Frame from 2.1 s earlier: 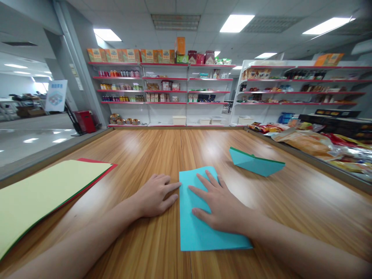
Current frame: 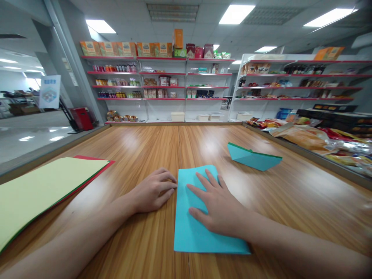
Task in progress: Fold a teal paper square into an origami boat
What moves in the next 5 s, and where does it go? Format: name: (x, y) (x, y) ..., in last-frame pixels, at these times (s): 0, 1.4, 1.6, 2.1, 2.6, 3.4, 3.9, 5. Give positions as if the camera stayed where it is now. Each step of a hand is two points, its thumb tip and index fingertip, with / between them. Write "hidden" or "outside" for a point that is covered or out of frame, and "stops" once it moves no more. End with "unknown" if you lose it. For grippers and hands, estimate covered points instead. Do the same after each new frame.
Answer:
left hand: (173, 191)/(181, 190) (170, 192)/(174, 195) (172, 188)/(175, 190) (166, 187)/(171, 190) (161, 173)/(163, 173) (168, 191)/(174, 194) (168, 191)/(174, 194) (169, 189)/(175, 189)
right hand: (190, 212)/(189, 187) (206, 224)/(187, 195) (206, 224)/(187, 195) (206, 225)/(187, 194) (206, 225)/(187, 195) (205, 226)/(187, 195) (204, 226)/(187, 196) (200, 221)/(187, 192)

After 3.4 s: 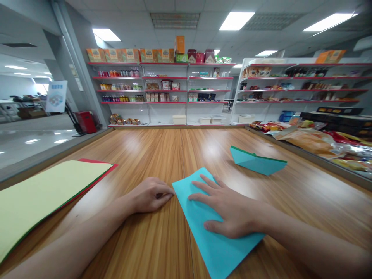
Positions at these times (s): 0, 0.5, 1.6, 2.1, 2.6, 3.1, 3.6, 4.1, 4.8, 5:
flat folded teal paper sheet: (212, 217) (212, 216) (211, 213) (211, 209) (212, 205) (212, 203) stops
left hand: (171, 195)/(177, 198) (171, 195)/(176, 198) (172, 192)/(178, 193) (176, 200)/(180, 201) (180, 203)/(188, 201) (181, 205)/(191, 201) (181, 210)/(187, 211) (182, 213)/(186, 217) stops
right hand: (208, 231)/(190, 200) (208, 232)/(190, 200) (203, 226)/(190, 196) (200, 220)/(192, 193) (200, 211)/(195, 187) (197, 212)/(194, 188) unknown

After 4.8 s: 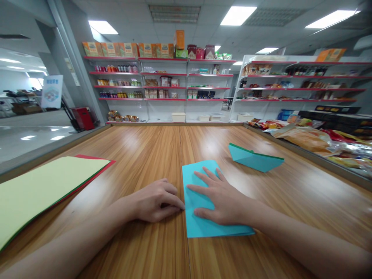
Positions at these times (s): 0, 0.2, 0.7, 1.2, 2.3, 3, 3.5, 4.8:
flat folded teal paper sheet: (208, 198) (208, 198) (208, 199) (208, 199) (209, 198) (208, 198) (208, 199) (215, 206)
left hand: (179, 210)/(184, 213) (179, 210)/(184, 213) (179, 210)/(184, 212) (179, 209)/(184, 212) (179, 210)/(184, 212) (179, 210)/(186, 212) (179, 209)/(185, 211) (184, 187)/(186, 191)
right hand: (196, 217)/(188, 189) (196, 217)/(188, 188) (195, 217)/(188, 189) (196, 218)/(188, 189) (196, 218)/(188, 189) (196, 217)/(188, 189) (196, 217)/(187, 189) (202, 222)/(192, 192)

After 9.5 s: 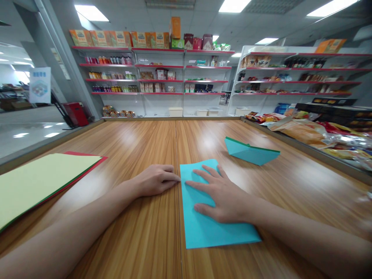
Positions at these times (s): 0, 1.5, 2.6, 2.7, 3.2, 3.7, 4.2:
left hand: (175, 182)/(181, 183) (175, 181)/(180, 182) (179, 192)/(181, 183) stops

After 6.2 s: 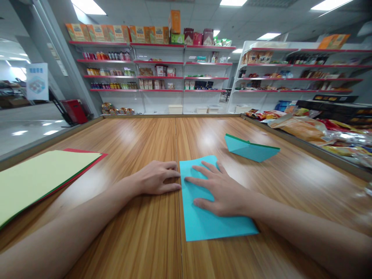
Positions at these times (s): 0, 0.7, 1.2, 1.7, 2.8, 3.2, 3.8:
left hand: (178, 187)/(182, 178) (179, 187)/(182, 179) (192, 199)/(181, 182) (194, 201)/(185, 182) (194, 222)/(190, 179) (197, 225)/(189, 180) (199, 222)/(190, 183)

